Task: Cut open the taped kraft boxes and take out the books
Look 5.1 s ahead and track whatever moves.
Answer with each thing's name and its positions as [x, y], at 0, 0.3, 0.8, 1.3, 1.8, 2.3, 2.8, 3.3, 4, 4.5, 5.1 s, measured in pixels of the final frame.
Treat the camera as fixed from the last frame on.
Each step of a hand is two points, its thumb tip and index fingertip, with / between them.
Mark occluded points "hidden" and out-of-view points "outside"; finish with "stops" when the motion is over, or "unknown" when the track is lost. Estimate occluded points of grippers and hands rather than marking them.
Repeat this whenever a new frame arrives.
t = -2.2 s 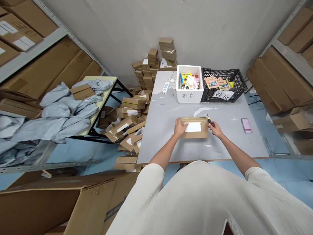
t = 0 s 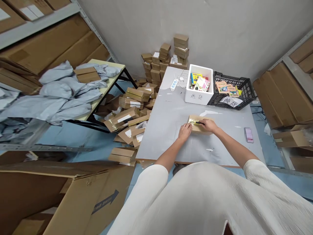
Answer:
black and yellow utility knife: [200, 123] [199, 122] [199, 122] [200, 121] [207, 123] [221, 125] [224, 129] [222, 130] [222, 131] [222, 133] [226, 137]
left hand: [192, 128]/[194, 126] [192, 128]/[194, 125] [192, 127]/[194, 125] [191, 128]/[194, 125] [191, 127]/[193, 126] [190, 127]/[192, 125] [199, 131]/[203, 126] [205, 135]/[206, 127] stops
right hand: [199, 125]/[198, 123] [199, 123]/[199, 123] [200, 123]/[199, 123] [201, 123]/[200, 123] [207, 124]/[205, 125] [221, 126]/[220, 127] [224, 131]/[222, 130] [223, 132]/[221, 131] [223, 133]/[224, 136] [224, 135]/[223, 137] [225, 138]/[225, 140]

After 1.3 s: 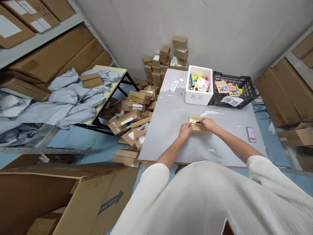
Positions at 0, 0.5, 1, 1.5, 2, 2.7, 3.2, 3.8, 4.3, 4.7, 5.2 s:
black and yellow utility knife: [200, 122] [207, 123] [221, 125] [225, 129] [223, 130] [223, 131] [223, 133] [227, 137] [223, 140] [227, 136] [222, 133]
left hand: [192, 128]/[194, 126] [192, 128]/[194, 127] [191, 128]/[193, 126] [200, 132]/[203, 127] [206, 136]/[207, 128] [205, 136]/[206, 129] [205, 136]/[207, 129] [205, 136]/[207, 129] [205, 134]/[207, 128] [209, 128]/[209, 124] [208, 128]/[209, 120]
right hand: [201, 124]/[200, 124] [207, 124]/[206, 125] [222, 126]/[221, 127] [225, 131]/[223, 130] [224, 132]/[222, 131] [223, 133]/[225, 136] [225, 135]/[224, 137] [225, 138]/[226, 141] [220, 138]/[221, 141] [226, 134]/[225, 136] [223, 135]/[221, 131]

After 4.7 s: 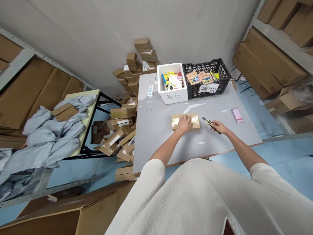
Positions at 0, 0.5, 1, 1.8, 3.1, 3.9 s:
black and yellow utility knife: [211, 125] [207, 123] [206, 123] [212, 116] [196, 120] [198, 125]
left hand: [191, 123]/[191, 118] [191, 122]/[191, 114] [191, 120]/[191, 114] [191, 121]/[191, 114] [190, 124]/[183, 118] [189, 132]/[189, 124]
right hand: [209, 124]/[210, 125] [208, 125]/[205, 122] [207, 125]/[204, 122] [213, 119]/[212, 115] [195, 122]/[196, 122] [196, 123]/[197, 125]

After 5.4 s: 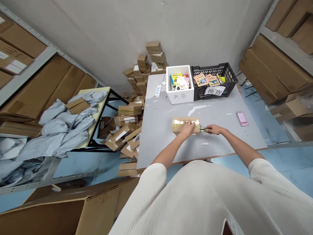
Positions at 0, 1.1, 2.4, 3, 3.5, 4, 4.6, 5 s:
black and yellow utility knife: [206, 131] [207, 127] [207, 122] [213, 124] [215, 128] stops
left hand: [193, 133]/[194, 125] [191, 124]/[194, 117] [191, 125]/[193, 119] [191, 129]/[192, 123] [191, 131]/[190, 124] [188, 129]/[189, 124] [180, 129]/[174, 119] [179, 128]/[172, 115]
right hand: [204, 130]/[207, 132] [207, 130]/[204, 126] [207, 126]/[205, 122] [213, 128]/[214, 126] [214, 132]/[216, 130] [200, 125]/[200, 120] [199, 127]/[198, 120] [199, 128]/[198, 121]

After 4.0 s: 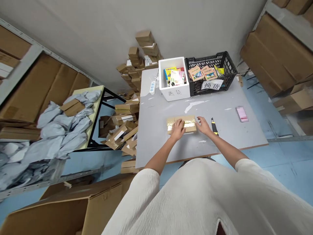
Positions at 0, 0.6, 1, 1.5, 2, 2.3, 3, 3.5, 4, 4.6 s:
left hand: [184, 128]/[185, 122] [176, 127]/[169, 117] [175, 126]/[166, 114] unknown
right hand: [197, 122]/[197, 117] [196, 125]/[195, 118] [196, 126]/[194, 119] [196, 118]/[194, 112] [193, 116]/[193, 114] [194, 116]/[193, 115] [189, 122]/[192, 114] [190, 124]/[192, 113] [202, 120]/[207, 109] [185, 126]/[181, 124]

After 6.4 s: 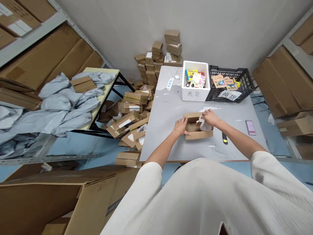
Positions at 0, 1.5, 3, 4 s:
taped kraft cardboard box: [198, 126] [195, 117] [193, 107] [193, 107]
small orange book in bubble wrap: [205, 124] [204, 141] [203, 142] [208, 137]
left hand: [190, 135]/[188, 117] [187, 125]/[183, 117] [191, 136]/[193, 132] [203, 136]/[203, 133]
right hand: [204, 121]/[202, 120] [209, 126]/[208, 119] [208, 140]/[211, 136] [216, 134]/[213, 132]

